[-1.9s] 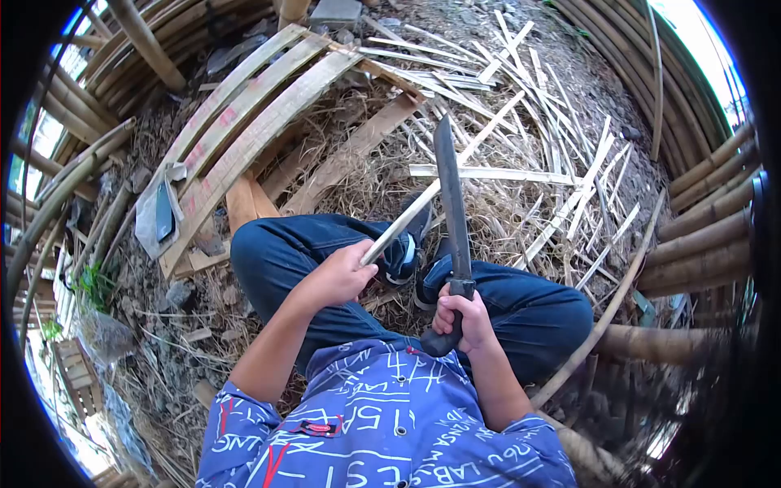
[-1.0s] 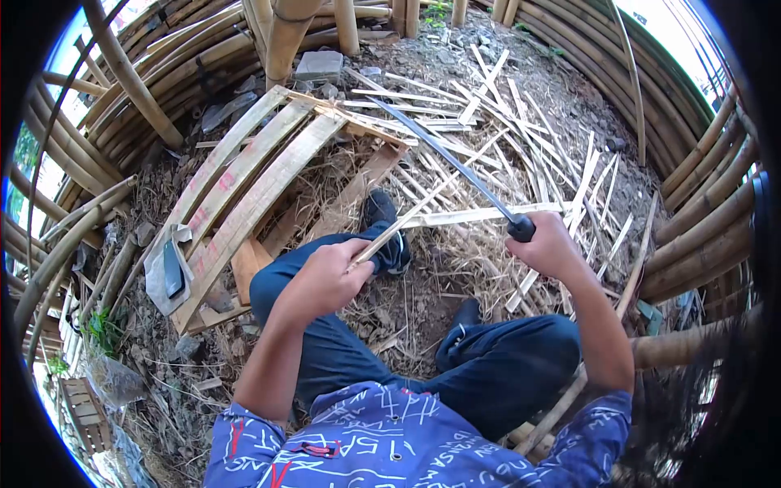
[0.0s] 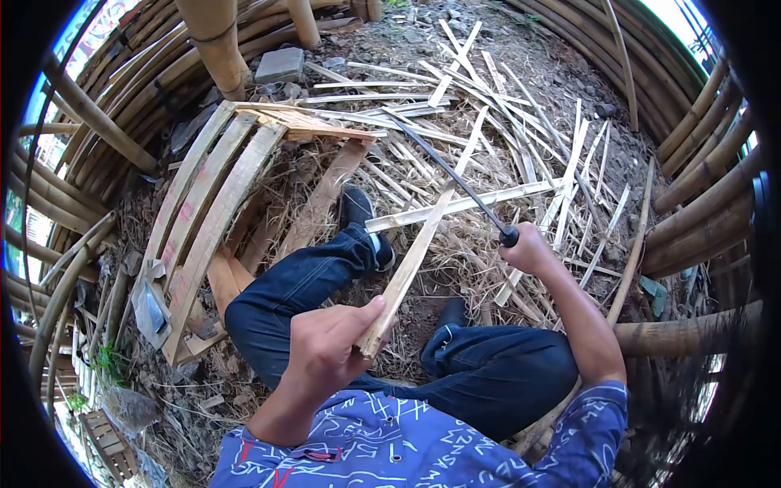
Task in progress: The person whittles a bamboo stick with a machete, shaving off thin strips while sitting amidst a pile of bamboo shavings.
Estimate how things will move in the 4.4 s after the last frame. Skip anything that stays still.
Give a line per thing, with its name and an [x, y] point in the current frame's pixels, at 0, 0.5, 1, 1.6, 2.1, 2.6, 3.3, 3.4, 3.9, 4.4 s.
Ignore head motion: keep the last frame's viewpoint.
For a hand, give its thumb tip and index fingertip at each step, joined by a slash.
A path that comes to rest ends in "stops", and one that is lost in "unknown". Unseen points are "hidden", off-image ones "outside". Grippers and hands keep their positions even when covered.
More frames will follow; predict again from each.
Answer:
machete with black handle: [459, 181] [463, 184] [444, 192] [427, 184] [512, 213] [394, 193] [444, 180] [420, 186] [420, 188] [450, 187]
long bamboo stick: [430, 227] [413, 223] [416, 221] [420, 219] [378, 203] [423, 205] [446, 222] [438, 224] [420, 231] [425, 229]
left hand: [384, 316]/[381, 301] [340, 329]/[330, 322] [331, 334]/[318, 326] [318, 352]/[300, 349] [211, 386]/[223, 338] [290, 466]/[302, 383] [347, 473]/[309, 424] [341, 469]/[306, 422] [282, 481]/[303, 460] outside
right hand: [503, 244]/[508, 244] [500, 240]/[503, 238] [497, 244]/[500, 240] [484, 242]/[485, 242] [518, 243]/[525, 250] [467, 270]/[482, 268] [490, 243]/[490, 243] [484, 250]/[485, 248] [482, 247]/[486, 247] [487, 245]/[491, 246]

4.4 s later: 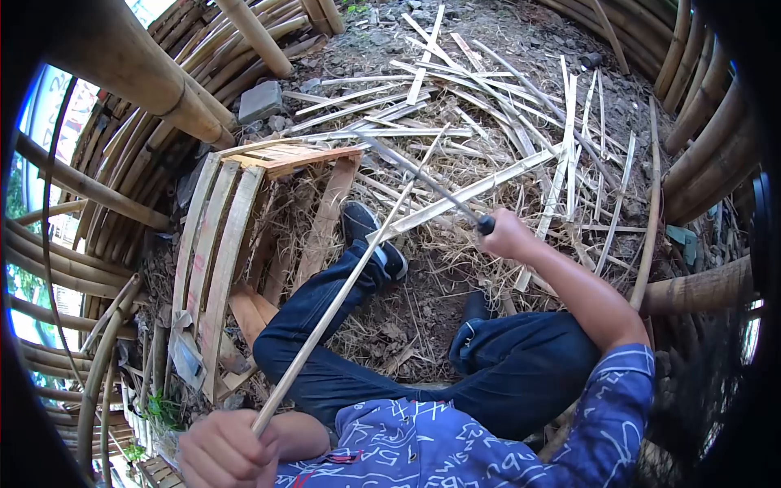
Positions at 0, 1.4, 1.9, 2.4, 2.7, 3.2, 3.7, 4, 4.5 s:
machete with black handle: [433, 185] [464, 207] [509, 191] [554, 174] [580, 165] [533, 156] [407, 204] [443, 156] [450, 220]
long bamboo stick: [369, 253] [374, 262] [359, 245] [346, 229] [339, 219] [377, 251] [324, 276] [343, 233] [427, 247]
right hand: [483, 237]/[489, 236] [510, 245]/[518, 240] unknown

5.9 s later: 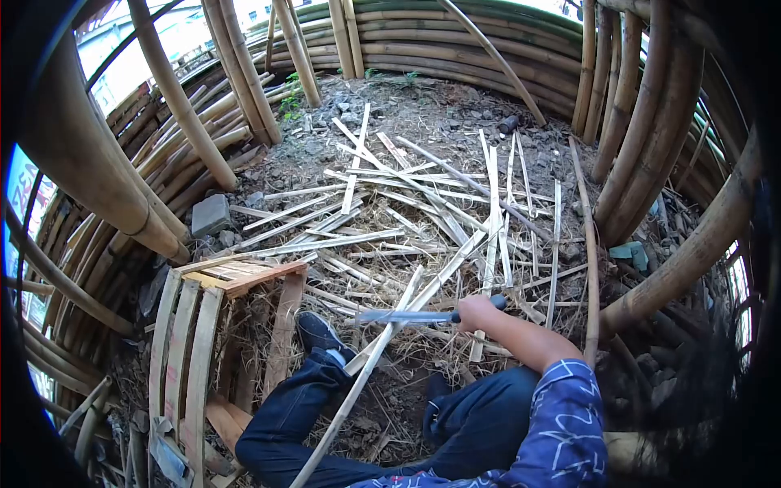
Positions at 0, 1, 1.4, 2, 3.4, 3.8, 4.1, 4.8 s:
machete with black handle: hidden [379, 292] [364, 304] [363, 350] [385, 332] [387, 337] [380, 345] [383, 324]
long bamboo stick: hidden [315, 311] [369, 299] [386, 313] [386, 345] [382, 347] [379, 353] [395, 339]

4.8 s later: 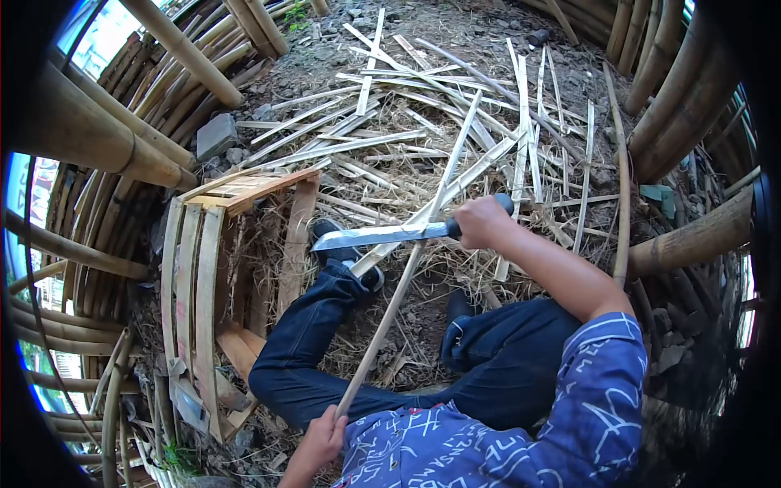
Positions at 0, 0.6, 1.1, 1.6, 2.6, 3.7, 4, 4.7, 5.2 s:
machete with black handle: [403, 233] [425, 188] [414, 208] [382, 230] [434, 151] [417, 163] [437, 162] [386, 225] [402, 250]
long bamboo stick: [416, 251] [396, 231] [395, 232] [401, 217] [406, 223] [396, 216] [398, 230] [385, 224] [397, 231]
left hand: [344, 415]/[339, 418] [331, 411]/[328, 414] [333, 410]/[332, 413] [334, 406]/[335, 408] [336, 415]/[336, 415] [322, 425]/[317, 427] [321, 434]/[317, 434] [336, 419]/[335, 429] [336, 415]/[338, 425]
right hand: [470, 232]/[471, 224] [498, 216]/[496, 208] [489, 208]/[491, 199] [470, 220]/[468, 212] [503, 183]/[505, 175] [504, 175]/[503, 168] [514, 179]/[514, 172] [475, 197]/[476, 193] [476, 220]/[476, 211]

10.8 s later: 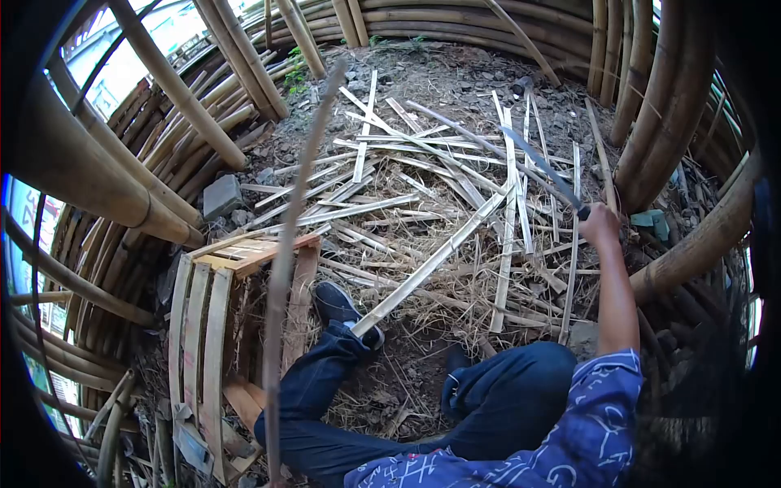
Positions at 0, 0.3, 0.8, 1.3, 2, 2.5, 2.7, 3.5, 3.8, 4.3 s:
machete with black handle: hidden [488, 216] [415, 296] [412, 281] [415, 246] [426, 234] [432, 213] [475, 188] [421, 261] [461, 261]
long bamboo stick: hidden [309, 283] [348, 312] [350, 306] [375, 280] [398, 274] [411, 288] [425, 297] [406, 294] [396, 325]

